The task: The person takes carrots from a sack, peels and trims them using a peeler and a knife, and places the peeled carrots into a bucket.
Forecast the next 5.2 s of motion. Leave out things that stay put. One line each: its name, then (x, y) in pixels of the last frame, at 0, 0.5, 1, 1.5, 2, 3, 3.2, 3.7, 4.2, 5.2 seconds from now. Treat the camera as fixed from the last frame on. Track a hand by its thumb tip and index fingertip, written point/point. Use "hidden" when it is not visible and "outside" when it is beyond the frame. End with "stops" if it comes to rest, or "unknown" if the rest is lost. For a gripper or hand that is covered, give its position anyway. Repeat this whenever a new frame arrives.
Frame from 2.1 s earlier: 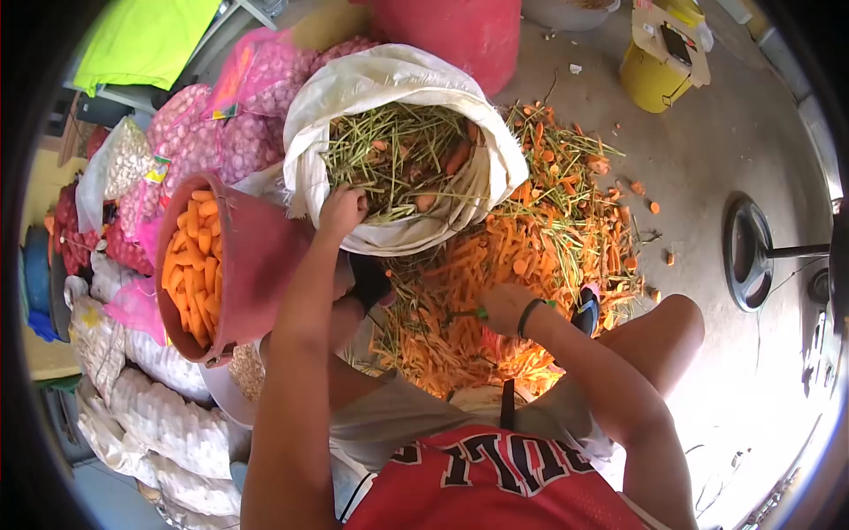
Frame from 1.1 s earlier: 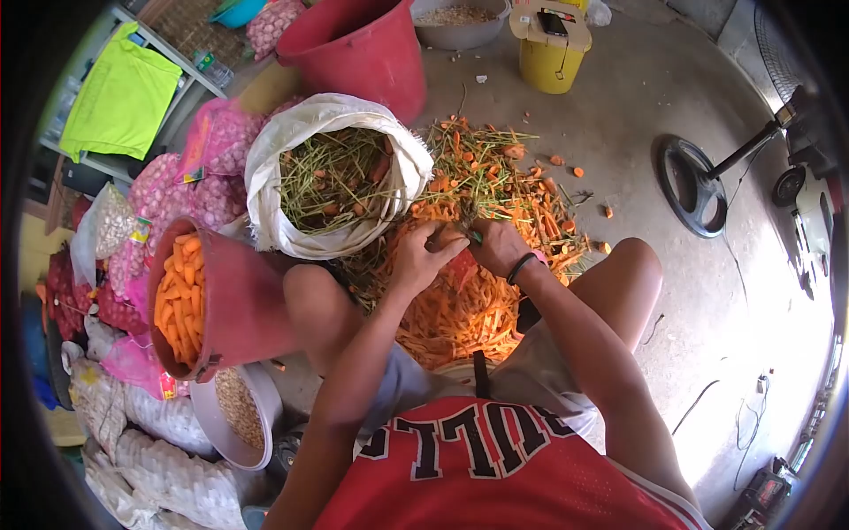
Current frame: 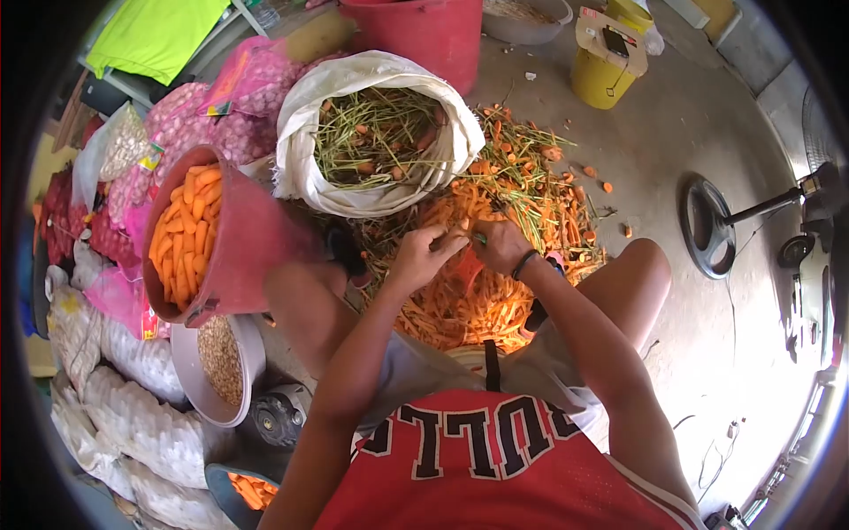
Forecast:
orange-red peeler: (467, 265) (455, 268) (456, 263) (461, 255) (482, 216) (481, 213) (462, 254) (481, 220) (493, 200) (496, 220)
green-handled knife: (474, 236) (491, 229) (489, 230) (497, 223) (521, 191) (528, 190) (496, 221) (519, 195) (537, 180) (514, 198)
slender carrot: (454, 236) (445, 245) (443, 242) (446, 250) (441, 258) (441, 254) (441, 257) (439, 262) (441, 257) (424, 243)
left hand: (458, 240)/(453, 230) (445, 219)/(453, 207) (443, 214)/(453, 206) (447, 221)/(459, 212) (450, 229)/(463, 223) (444, 217)/(458, 216) (444, 222)/(460, 221) (445, 229)/(459, 227) (449, 224)/(462, 229) (419, 196)/(441, 198)
right hand: (474, 245)/(476, 233) (469, 258)/(480, 219) (469, 245)/(479, 209) (471, 248)/(479, 211) (492, 211)/(506, 182) (494, 211)/(512, 183) (468, 250)/(480, 210) (488, 216)/(508, 189) (497, 206)/(515, 171) (507, 207)/(514, 197)

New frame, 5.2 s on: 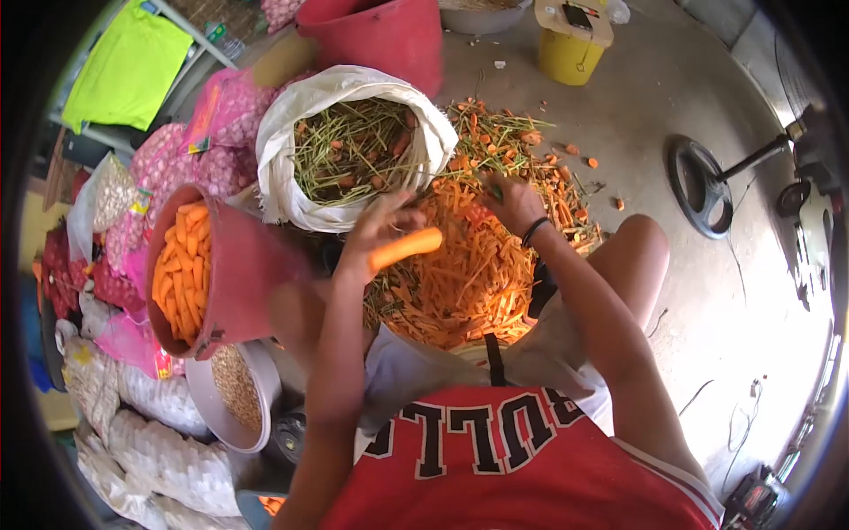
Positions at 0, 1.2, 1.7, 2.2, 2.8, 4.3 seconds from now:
orange-red peeler: (476, 213) (480, 279) (465, 276) (469, 270) (461, 262) (479, 259)
green-handled knife: (491, 189) hidden hidden (454, 241) (446, 235) hidden
slender carrot: (405, 248) (393, 227) hidden hidden hidden hidden
large thick carrot: hidden hidden hidden hidden (288, 142) (342, 190)
left hand: (393, 203)/(415, 201) (388, 211)/(397, 213) (356, 227)/(355, 220) (343, 183)/(351, 176) (275, 138)/(273, 126) (274, 268)/(352, 183)
right hand: (485, 199)/(491, 188) (482, 256)/(497, 260) (466, 255)/(480, 259) (463, 246)/(477, 249) (457, 241)/(468, 239) (480, 239)/(496, 242)

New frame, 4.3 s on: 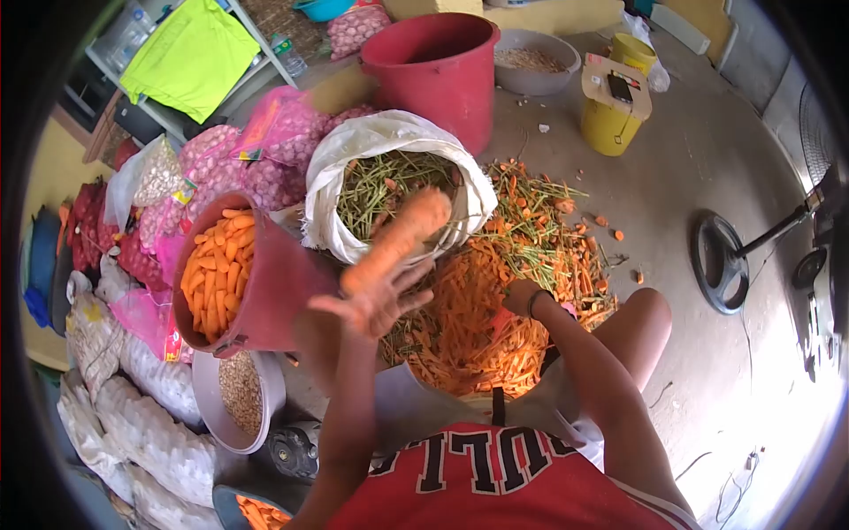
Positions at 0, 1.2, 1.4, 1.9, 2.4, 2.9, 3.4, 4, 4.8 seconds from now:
orange-red peeler: (500, 318) (532, 323) (503, 317) (539, 331) (500, 318) (521, 342) (492, 313) (483, 329) (480, 287)
green-handled knife: hidden (532, 286) (500, 292) (499, 293) (497, 294) (500, 290) (503, 287) (501, 292) (513, 259)
large thick carrot: (395, 242) (481, 295) (483, 296) (474, 286) (482, 300) (461, 296) (450, 306) (436, 306) (450, 328)
left hand: (325, 298)/(403, 237) (495, 302)/(485, 294) (496, 308)/(485, 300) (489, 305)/(464, 280) (490, 320)/(471, 300) (463, 294)/(470, 293) (459, 292)/(454, 281) (436, 284)/(436, 270) (452, 302)/(464, 294)
right hand: (504, 300)/(518, 304) (541, 299)/(547, 301) (514, 294)/(519, 290) (544, 313)/(554, 315) (508, 301)/(515, 291) (525, 318)/(538, 321) (500, 291)/(501, 282) (487, 320)/(493, 289) (491, 280)/(500, 252)

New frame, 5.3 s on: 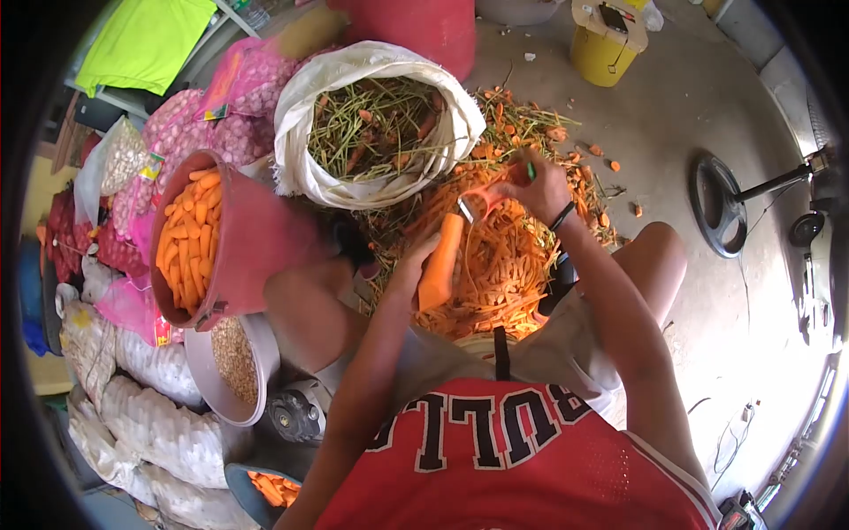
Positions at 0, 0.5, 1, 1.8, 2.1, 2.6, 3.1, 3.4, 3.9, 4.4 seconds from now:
orange-red peeler: (483, 197) (464, 253) (464, 258) (463, 257) (453, 271) (472, 234) (485, 199) (480, 205) (508, 199) (516, 218)
green-handled knife: (529, 168) (497, 213) (491, 222) (490, 220) (482, 236) (500, 203) (526, 168) (518, 180) (526, 174) (527, 182)
large thick carrot: (440, 262) (436, 261) (443, 264) (443, 263) (435, 250) (441, 270) (437, 272) (437, 272) (440, 271) (269, 210)
left hand: (436, 237)/(446, 227) (434, 226)/(451, 219) (439, 226)/(454, 218) (437, 221)/(456, 219) (427, 214)/(441, 207) (441, 234)/(461, 228) (440, 232)/(458, 228) (441, 233)/(460, 234) (444, 233)/(462, 241) (234, 218)/(251, 200)
right hand: (497, 187)/(515, 163) (471, 242)/(476, 205) (464, 252)/(472, 210) (466, 246)/(470, 204) (461, 259)/(467, 219) (474, 231)/(483, 195) (494, 191)/(513, 163) (490, 202)/(506, 171) (509, 194)/(524, 178) (514, 203)/(520, 180)

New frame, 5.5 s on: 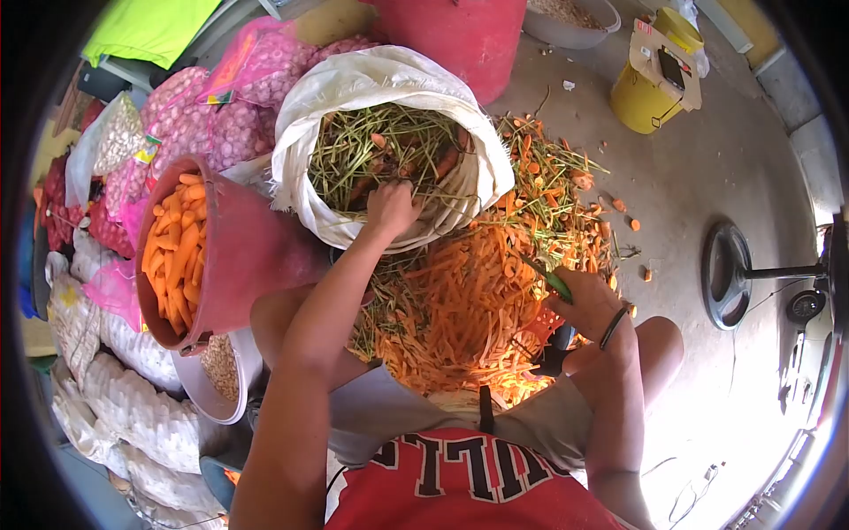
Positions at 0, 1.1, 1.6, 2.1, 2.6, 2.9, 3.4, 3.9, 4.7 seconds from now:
orange-red peeler: (541, 325) (509, 304) (507, 309) (505, 338) (520, 321) (507, 314) (519, 329) (487, 357) (512, 290)
green-handled knife: (550, 278) (513, 260) (503, 264) (499, 293) (544, 276) (528, 276) (537, 298) (498, 321) (569, 260)
tapered carrot: hidden hidden hidden (340, 87) (491, 256) (476, 276) (487, 300) (454, 343) (449, 357)
left hand: (418, 198)/(408, 192) (317, 137)/(317, 135) (330, 158)/(327, 157) (340, 82)/(343, 68) (469, 263)/(474, 245) (463, 281)/(470, 261) (468, 294)/(469, 268) (472, 330)/(471, 317) (453, 330)/(473, 322)
right hand: (550, 301)/(561, 289) (517, 279)/(525, 265) (509, 283)/(516, 268) (506, 315)/(512, 296) (532, 287)/(540, 279) (526, 285)/(531, 277) (530, 319)/(537, 311) (500, 333)/(503, 317) (525, 289)/(548, 261)

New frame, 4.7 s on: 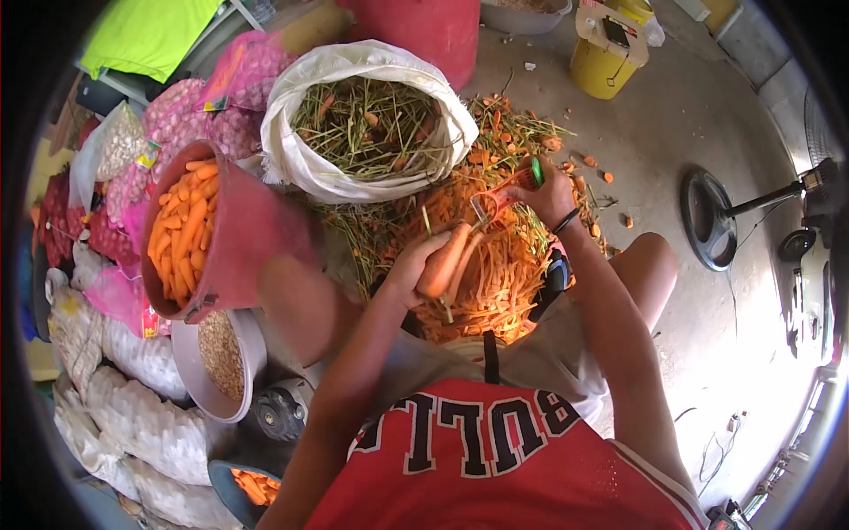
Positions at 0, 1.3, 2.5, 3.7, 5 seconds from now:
orange-red peeler: (492, 201) (469, 242) (469, 225) (477, 213) (480, 240)
green-handled knife: (536, 167) (492, 204) (504, 187) (512, 181) (495, 215)
right hand: (503, 197)/(518, 173) (471, 239)/(481, 196) (479, 217)/(494, 182) (481, 214)/(499, 181) (494, 218)/(492, 206)

